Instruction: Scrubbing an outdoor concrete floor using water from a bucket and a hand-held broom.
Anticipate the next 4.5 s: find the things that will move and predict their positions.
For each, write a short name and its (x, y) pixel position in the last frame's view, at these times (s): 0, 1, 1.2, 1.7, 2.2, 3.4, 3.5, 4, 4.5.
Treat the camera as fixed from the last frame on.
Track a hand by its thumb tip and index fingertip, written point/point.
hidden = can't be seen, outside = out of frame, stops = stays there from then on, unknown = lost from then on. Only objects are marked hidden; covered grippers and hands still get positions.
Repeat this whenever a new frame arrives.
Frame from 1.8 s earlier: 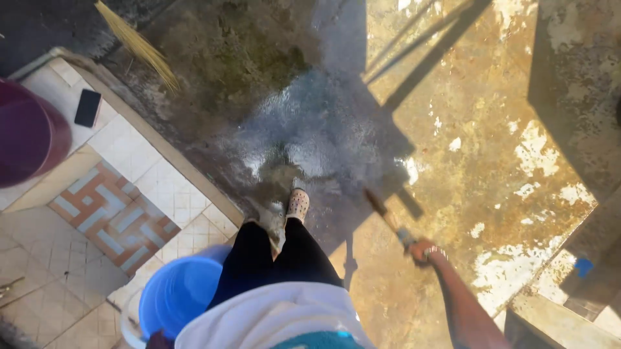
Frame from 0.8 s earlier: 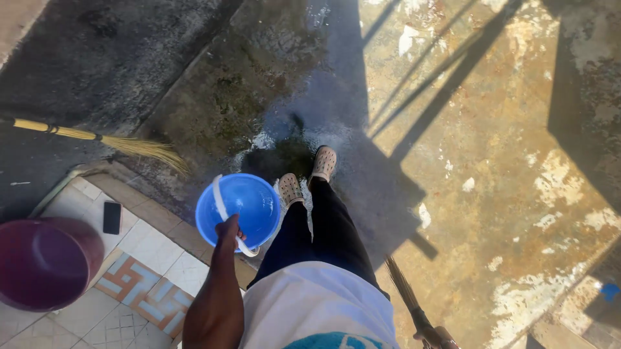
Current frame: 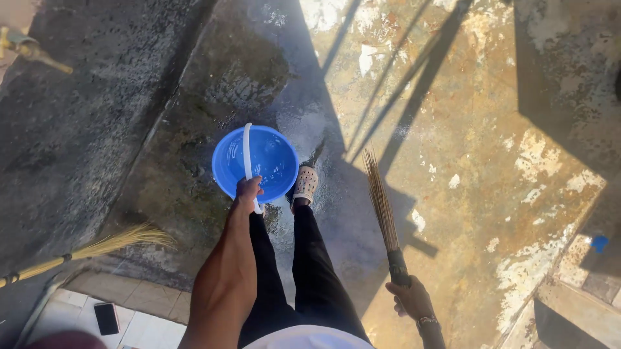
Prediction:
blue plastic bucket: (255, 165) (267, 147) (264, 148) (264, 143) stops
short brown stick broom with black binding: (385, 221) (327, 174) (314, 165) (307, 119) (305, 102) (305, 96) (304, 96) (304, 98) (306, 101)
left hand: (259, 174)/(258, 177) (223, 160)/(216, 160) (229, 159)/(221, 159) (239, 160)/(217, 143) (235, 160)/(221, 155) (235, 166)/(215, 153) (235, 165)/(215, 152) (236, 161)/(217, 147) (243, 138)/(240, 140)
right hand: (386, 285)/(395, 287) (321, 222)/(326, 225) (313, 209)/(309, 212) (297, 174)/(303, 165) (294, 127)/(302, 138) (294, 130)/(312, 136) stops

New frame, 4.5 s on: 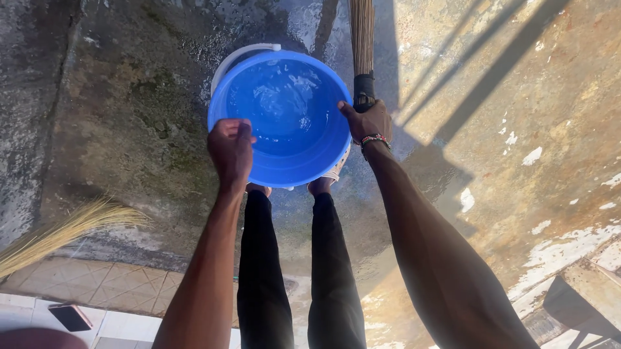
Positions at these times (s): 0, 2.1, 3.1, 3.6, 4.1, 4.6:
short brown stick broom with black binding: (363, 48) (363, 62) (363, 62) (367, 62) (368, 62) (364, 60)
left hand: (243, 124)/(238, 123) (273, 61)/(272, 58) unknown

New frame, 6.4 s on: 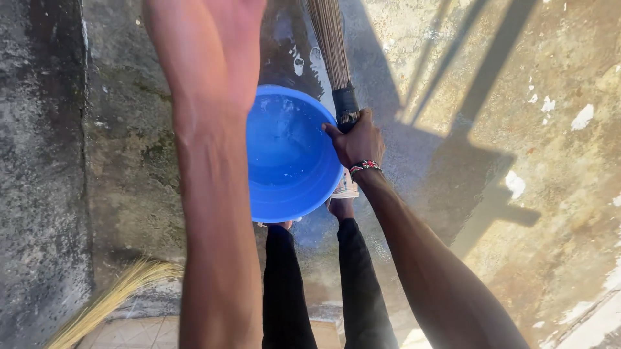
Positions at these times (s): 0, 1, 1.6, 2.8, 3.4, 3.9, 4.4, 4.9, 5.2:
blue plastic bucket: (279, 153) (278, 149) (271, 151) (116, 169) (117, 172) (126, 162) (137, 159) (140, 157) (139, 166)
short brown stick broom with black binding: (336, 58) (337, 55) (351, 59) (206, 91) (206, 70) (238, 94) (311, 53) outside outside
left hand: outside (286, 21)/outside (218, 178)/(213, 188) (92, 191)/(86, 189) (99, 189)/(95, 199) (219, 134)/(163, 137) (214, 135)/(204, 141) (218, 139)/(210, 143) (219, 140)/(212, 147)
right hand: (322, 127)/(357, 121) (324, 125)/(360, 120) (326, 125)/(357, 122) (186, 146)/(222, 140) (192, 143)/(231, 136) (266, 134)/(284, 121) (306, 99)/(324, 98) (276, 9)/(298, 12) outside

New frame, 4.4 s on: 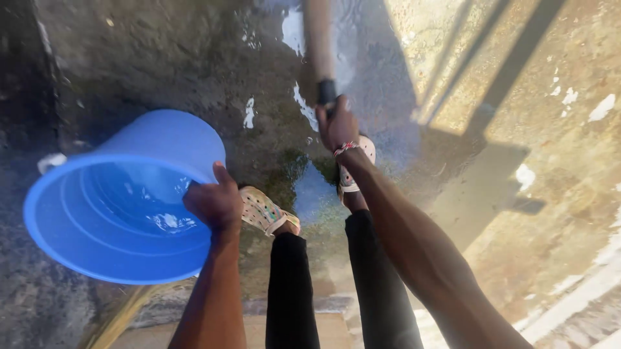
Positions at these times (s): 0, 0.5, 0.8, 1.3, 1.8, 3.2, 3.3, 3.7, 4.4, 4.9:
short brown stick broom with black binding: (322, 53) outside outside outside (380, 28) outside outside (368, 1) (378, 16) (289, 130)
left hand: (218, 163)/(206, 168) (222, 165)/(212, 169) (224, 166)/(215, 172) (222, 167)/(216, 175) (223, 169)/(215, 173) (218, 166)/(208, 169) (217, 169)/(207, 178) (221, 168)/(217, 178) (223, 169)/(217, 173) (215, 160)/(205, 169)
right hand: (317, 108)/(337, 104) (280, 4)/(307, 6) outside outside/(357, 20) (352, 76)/(370, 84) outside/(365, 21) outside/(362, 7) (395, 17)/outside (379, 89)/(397, 79) (336, 191)/(352, 177)

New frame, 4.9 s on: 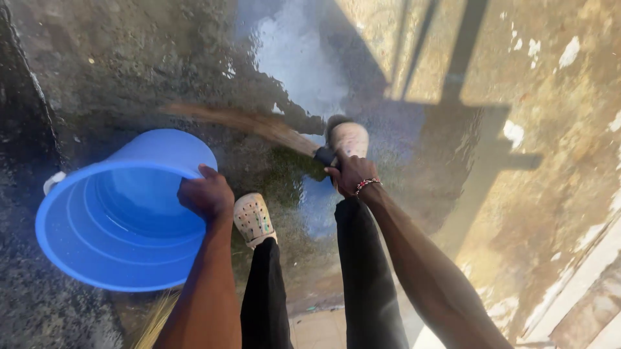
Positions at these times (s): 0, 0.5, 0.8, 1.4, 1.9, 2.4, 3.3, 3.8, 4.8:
blue plastic bucket: (129, 210) (132, 213) (132, 213) (132, 213) (132, 213) (132, 213) (116, 209) (135, 212) (131, 212)
short brown stick broom with black binding: (267, 129) (295, 190) (300, 222) (293, 224) (288, 216) (288, 209) (379, 145) (385, 151) (369, 107)
left hand: (203, 168)/(196, 179) (165, 169)/(193, 187) (120, 228)/(146, 206) (191, 217)/(205, 203) (115, 193)/(126, 197) (251, 183)/(210, 184) (171, 182)/(138, 193) (186, 189)/(146, 193) (209, 184)/(167, 187)
right hand: (323, 177)/(335, 161) (295, 253)/(293, 265) (306, 288)/(307, 299) (294, 283)/(296, 288) (291, 284)/(298, 289) (283, 288)/(295, 285) (365, 171)/(370, 176) (364, 178)/(374, 182) (343, 120)/(356, 131)

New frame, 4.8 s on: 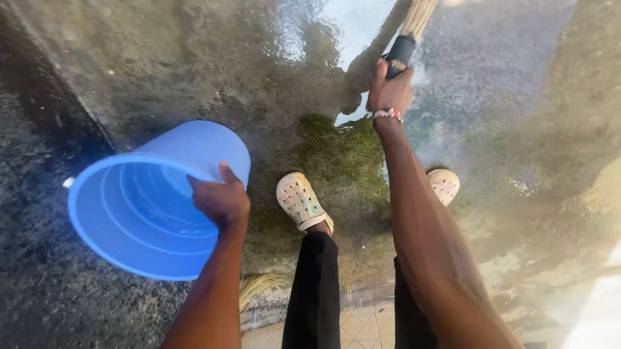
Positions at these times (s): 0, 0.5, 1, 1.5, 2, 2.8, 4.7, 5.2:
blue plastic bucket: (160, 201) (157, 200) (175, 203) (175, 203) (173, 206) (176, 198) (232, 251) (232, 251)
short brown stick broom with black binding: (413, 24) (403, 52) (472, 63) (470, 61) (479, 102) (402, 155) (421, 290) (318, 216)
left hand: (225, 164)/(186, 173) (223, 166)/(189, 174) (222, 171)/(190, 170) (216, 169)/(181, 173) (218, 171)/(189, 172) (225, 156)/(190, 159) unknown
right hand: (378, 55)/(404, 66) (368, 94)/(386, 105) (439, 109)/(463, 112) (460, 82)/(490, 70) (435, 152)/(449, 159) (419, 239)/(432, 239) outside (356, 271)/(371, 256)

